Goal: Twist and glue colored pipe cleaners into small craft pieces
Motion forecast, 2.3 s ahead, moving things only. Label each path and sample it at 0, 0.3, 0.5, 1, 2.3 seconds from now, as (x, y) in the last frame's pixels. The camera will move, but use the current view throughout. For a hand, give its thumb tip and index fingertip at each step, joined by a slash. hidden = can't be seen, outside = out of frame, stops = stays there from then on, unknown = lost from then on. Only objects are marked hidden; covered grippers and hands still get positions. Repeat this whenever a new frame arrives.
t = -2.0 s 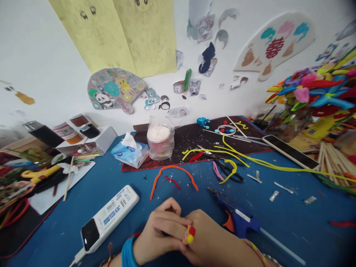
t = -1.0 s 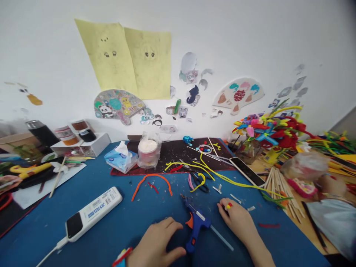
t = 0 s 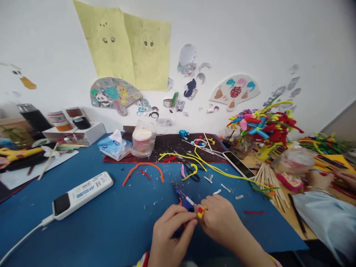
left hand: (192, 222)/(198, 219) (192, 236)/(198, 226) (190, 241)/(199, 235) (183, 256)/(193, 252) (175, 250)/(179, 245)
right hand: (198, 206)/(202, 218) (201, 223)/(202, 236) (198, 230)/(202, 246) (184, 249)/(193, 264) outside/(178, 246)

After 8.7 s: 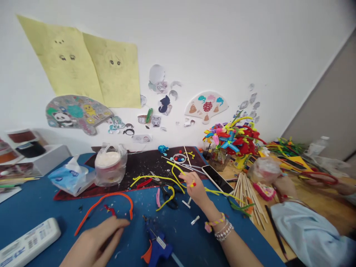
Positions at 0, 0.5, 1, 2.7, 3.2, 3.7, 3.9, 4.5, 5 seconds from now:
orange twisted pipe cleaner: (250, 211) (250, 211) (250, 211) (255, 202) (272, 193) (246, 150) (230, 152) (213, 180) (217, 181)
green pipe cleaner: (240, 208) (240, 208) (240, 208) hidden (252, 190) (228, 154) (214, 150) (208, 184) (214, 190)
long yellow pipe cleaner: (214, 192) (201, 187) (206, 176) hidden (205, 190) stops
right hand: (188, 180)/(179, 176) (174, 190)/(170, 190) (181, 183)/(179, 188) (195, 180)/(196, 174) unknown

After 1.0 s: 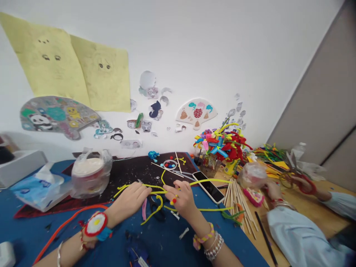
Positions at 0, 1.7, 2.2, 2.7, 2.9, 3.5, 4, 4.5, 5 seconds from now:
orange twisted pipe cleaner: (240, 218) (244, 209) (259, 199) (233, 155) (218, 157) (202, 187) (206, 188) (200, 185) (196, 185)
green pipe cleaner: (231, 217) hidden (240, 197) (216, 160) (203, 156) (197, 191) (203, 198) (183, 180) (117, 160)
long yellow pipe cleaner: (195, 183) hidden (193, 199) stops
left hand: (145, 194)/(151, 192) (240, 223)/(235, 216) (242, 205)/(237, 204) (225, 165)/(221, 167) (207, 160)/(202, 164) (195, 189)/(194, 191) (196, 195)/(198, 198) (181, 181)/(187, 171) (163, 165)/(164, 162)
right hand: (168, 192)/(166, 197) (184, 188)/(185, 182) unknown

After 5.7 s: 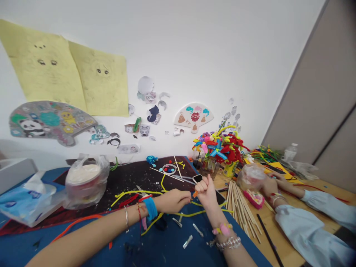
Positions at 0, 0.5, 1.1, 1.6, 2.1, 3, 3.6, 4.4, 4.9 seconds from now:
orange twisted pipe cleaner: (196, 194) (203, 189) (195, 192) (194, 193) (190, 191) (187, 191) (189, 184) (147, 167) (153, 164)
right hand: (209, 173)/(208, 185) (215, 172)/(212, 185) (211, 173)/(210, 185) (209, 174)/(208, 185) (206, 173)/(205, 183) (203, 173)/(202, 183) (195, 174)/(188, 172) (148, 157)/(139, 157) (163, 142)/(160, 147)

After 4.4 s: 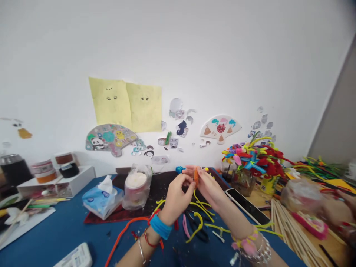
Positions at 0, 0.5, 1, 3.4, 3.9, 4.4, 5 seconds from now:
orange twisted pipe cleaner: (196, 177) (198, 174) (187, 175) (167, 170) (169, 169) (168, 169) (172, 168)
white smartphone: (248, 207) (248, 207) (248, 207) (249, 195) (252, 187) (251, 185) (251, 184)
left hand: (195, 185)/(195, 185) (188, 180)/(190, 189) (178, 175)/(181, 173) (164, 179)/(164, 179) (165, 179)/(165, 180) (165, 179)/(164, 179) (168, 178)/(168, 180)
right hand: (199, 168)/(188, 167) (206, 155)/(204, 160) (198, 171)/(194, 172) (245, 198)/(251, 191) (245, 189)/(261, 183) (242, 184)/(259, 186) (241, 183)/(257, 184)

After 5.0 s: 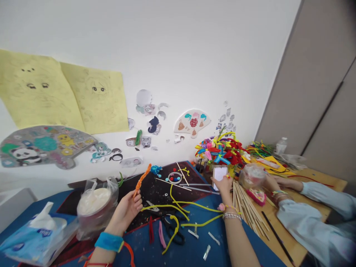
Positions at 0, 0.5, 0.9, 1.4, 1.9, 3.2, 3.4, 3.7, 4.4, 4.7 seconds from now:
orange twisted pipe cleaner: (142, 178) (157, 179) (154, 180) (149, 181) (141, 198) (132, 241) (129, 244) (133, 226) (131, 224) (128, 233)
white smartphone: (220, 177) (222, 192) stops
left hand: (139, 191)/(138, 194) (148, 190)/(146, 196) (146, 197)/(144, 198) (137, 189)/(135, 191) (137, 195)/(144, 190) (110, 233)/(117, 220) (119, 223)/(117, 217) (122, 205)/(111, 212) (106, 220)/(111, 213) (102, 232)/(108, 221)
right hand: (212, 176)/(224, 175) (204, 163)/(212, 152) (147, 194)/(148, 180) (156, 191)/(153, 179) (147, 202)/(146, 192) (136, 242)/(129, 245) (129, 251)/(126, 253) (129, 231)/(129, 232) (133, 223)/(128, 231) (134, 233)/(131, 245)

